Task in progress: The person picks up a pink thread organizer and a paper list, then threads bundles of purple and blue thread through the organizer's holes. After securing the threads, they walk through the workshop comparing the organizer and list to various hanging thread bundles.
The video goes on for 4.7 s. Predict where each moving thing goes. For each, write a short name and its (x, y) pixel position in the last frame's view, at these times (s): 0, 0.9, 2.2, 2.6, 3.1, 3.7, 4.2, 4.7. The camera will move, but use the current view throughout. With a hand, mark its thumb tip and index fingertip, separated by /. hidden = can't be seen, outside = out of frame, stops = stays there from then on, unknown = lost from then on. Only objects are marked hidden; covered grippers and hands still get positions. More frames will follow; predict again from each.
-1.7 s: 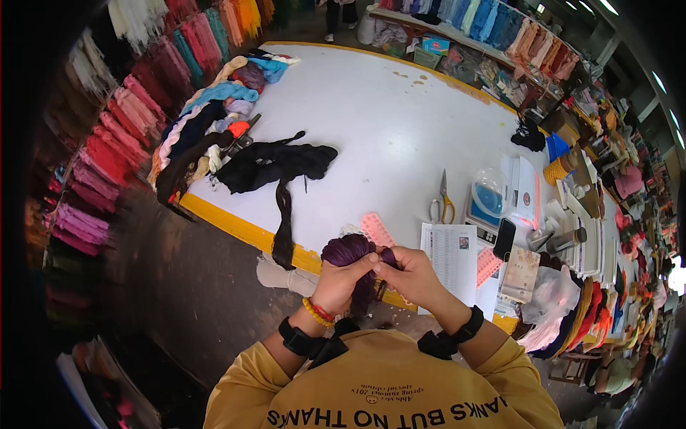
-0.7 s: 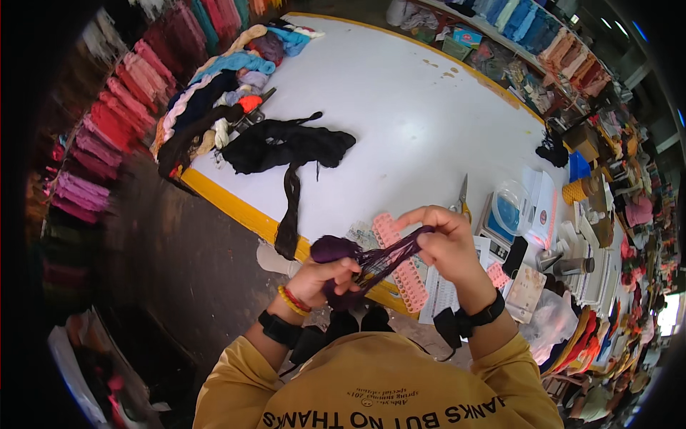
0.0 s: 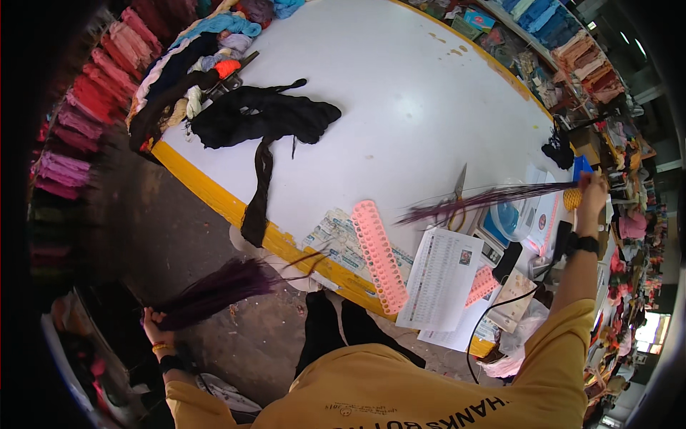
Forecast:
thick purple thread skein: (209, 297) (293, 236) (300, 246) stops
thin bundle of purple threads: (498, 196) (432, 197) (410, 199) (410, 200) (406, 200) (408, 199) (415, 204) (411, 208)
pink perforated thread organizer strips: (378, 256) (351, 220) (358, 221) (357, 223) (348, 217) (344, 217) (347, 226) (346, 222)
left hand: (144, 306)/(148, 309) (333, 223)/(334, 223) (347, 246)/(348, 248) (345, 262)/(349, 248) (348, 245)/(349, 250) (350, 240)/(355, 243) (347, 243)/(349, 244) (335, 245)/(335, 241)
right hand: (593, 171)/(589, 175) (368, 255)/(380, 233) (356, 249)/(356, 245) (357, 251)/(356, 246) (354, 241)/(358, 242) (355, 236)/(359, 238) (370, 257)/(372, 231) (372, 252)/(371, 232)

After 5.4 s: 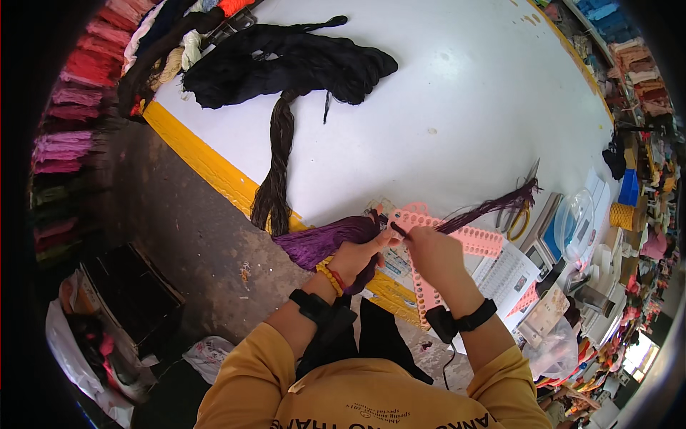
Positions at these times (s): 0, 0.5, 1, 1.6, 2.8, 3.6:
thick purple thread skein: (330, 238) (330, 240) (301, 246) (254, 264) (193, 275) (247, 360)
thin bundle of purple threads: (472, 214) (463, 210) (385, 227) (332, 240) (312, 222) (329, 208)
pink perforated thread organizer strips: (431, 252) (430, 253) (429, 254) (431, 259) (424, 257) (426, 234)
left hand: (387, 235)/(378, 217) (377, 242)/(382, 246) (320, 241)/(332, 245) (218, 245)/(226, 264) (188, 271)/(201, 281) (250, 391)/(261, 334)
right hand: (408, 247)/(416, 239) (405, 253)/(410, 210) (404, 249)/(408, 219) (394, 263)/(392, 228) (397, 248)/(416, 201) (278, 392)/(273, 343)

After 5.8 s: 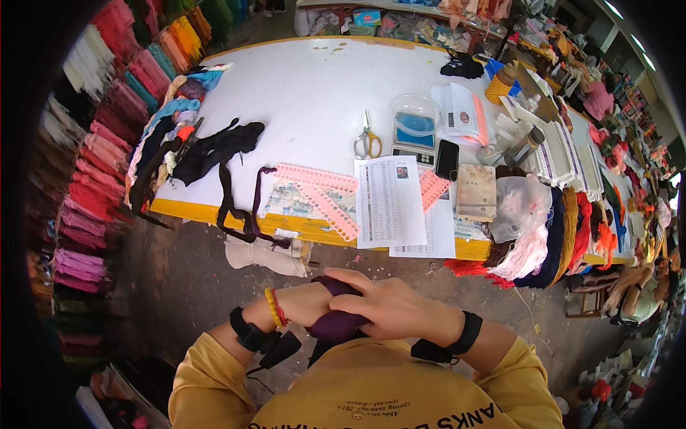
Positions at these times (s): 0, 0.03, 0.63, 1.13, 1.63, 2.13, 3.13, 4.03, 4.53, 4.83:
thick purple thread skein: (339, 309) (339, 309) (367, 260) (423, 258) (555, 257) (534, 236) (550, 227) stops
red thread skein: (580, 230) (580, 230) (580, 230) (580, 230) (580, 230) (580, 230) (580, 230) (587, 216) (588, 209) (592, 206)
left hand: (346, 332)/(363, 317) (349, 331)/(363, 316) (338, 236)/(355, 223) (386, 227)/(394, 222) (389, 189)/(390, 191) (403, 205)/(403, 206) (409, 201)/(406, 204) (488, 208)/(481, 210) (505, 213)/(500, 215) (503, 220)/(499, 222)
right hand: (363, 321)/(335, 308) (364, 320)/(340, 308) (378, 300)/(368, 264) (443, 291)/(444, 277) (559, 278)/(556, 278) (541, 251)/(543, 254) (558, 238)/(560, 237) (576, 215)/(582, 218) (565, 212)/(569, 207) (565, 226)/(568, 223)

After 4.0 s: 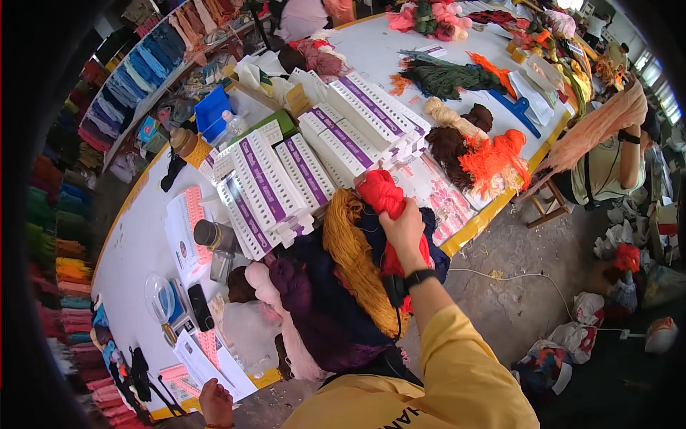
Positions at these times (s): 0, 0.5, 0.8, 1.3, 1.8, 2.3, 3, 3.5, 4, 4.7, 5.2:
red thread skein: (392, 217) (335, 264) (326, 268) stops
dark blue thread skein: (373, 231) (373, 231) (373, 231) (373, 231) (370, 223) (344, 213) (533, 242) (361, 266) (359, 263) (385, 270) (385, 270)
blackish navy thread skein: (433, 245) (433, 245) (433, 245) (433, 245) (433, 245) (433, 245) (433, 245) (433, 245) (433, 245) (422, 228) (427, 213)
left hand: (210, 383)/(213, 382) (221, 380)/(224, 378) (226, 383)/(230, 382) (233, 386)/(236, 383) (238, 390)/(241, 387) (240, 392)/(243, 388) (248, 388)/(251, 385) (247, 385)/(251, 383) (249, 380)/(253, 378) (253, 377)/(257, 375) (261, 381)/(265, 379)
right hand: (382, 215)/(405, 201) (333, 261)/(339, 243) (375, 245)/(381, 234) (335, 261)/(346, 261) (374, 236)/(381, 222) (372, 210)/(377, 198) (500, 238)/(496, 217) (395, 242)/(399, 227) (359, 258)/(362, 249) (444, 234)/(439, 228) (436, 170)/(427, 162)

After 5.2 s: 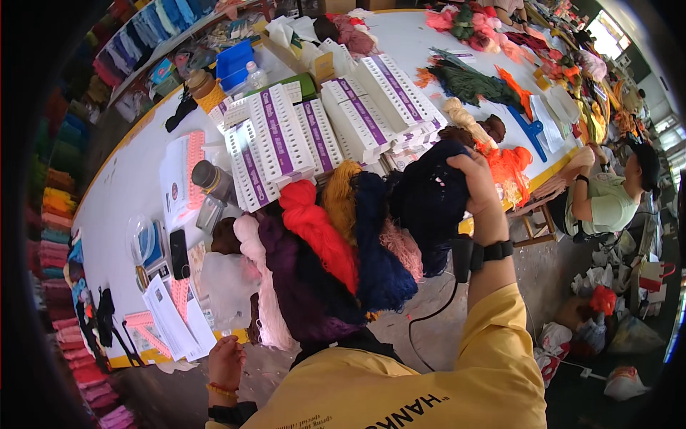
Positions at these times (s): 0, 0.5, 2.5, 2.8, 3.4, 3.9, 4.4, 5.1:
blackish navy thread skein: (431, 198) (517, 191) hidden hidden hidden hidden hidden hidden
left hand: (229, 340)/(234, 339) (236, 332)/(240, 331) (216, 397)/(219, 394) (206, 417)/(207, 414) outside outside (150, 376)/(152, 374) (164, 326)/(160, 335)
right hand: (449, 159)/(441, 151) (626, 170)/(621, 123) (339, 215)/(342, 184) (214, 269)/(210, 260) (162, 345)/(159, 336) (158, 325)/(155, 307) (187, 312)/(190, 296) (193, 317)/(199, 306)

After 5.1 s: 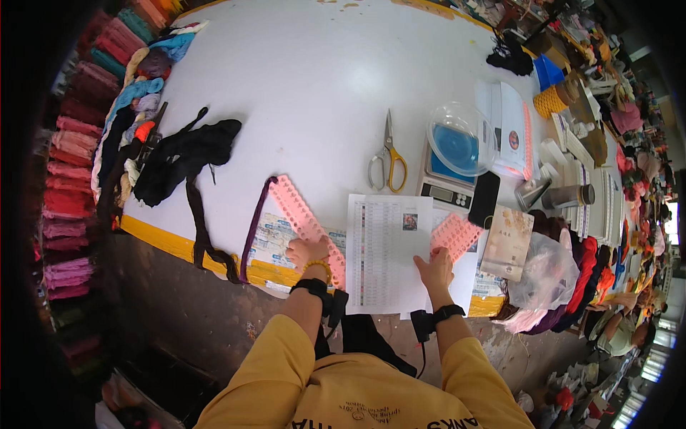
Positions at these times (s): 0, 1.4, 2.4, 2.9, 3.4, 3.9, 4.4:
thin bundle of purple threads: (254, 223) (240, 232) (113, 355) (72, 268) (60, 203) (59, 158) (81, 101)
pink perforated thread organizer strips: (308, 228) (280, 259) (132, 396) (102, 361) (61, 276) (59, 187) (73, 130)
printed paper list: (389, 254) (376, 255) (119, 315) (89, 288) (75, 222) (76, 163) (81, 117)
left hand: (325, 238)/(297, 244) (279, 256)/(279, 259) (136, 389)/(138, 384) (111, 365)/(113, 360) (68, 280)/(69, 276) (62, 191)/(64, 189) (75, 135)/(76, 132)
right hand: (417, 260)/(436, 253) (415, 256)/(413, 255) (141, 286)/(143, 282) (97, 258)/(100, 257) (85, 202)/(87, 200) (87, 159)/(89, 157) (90, 116)/(92, 115)

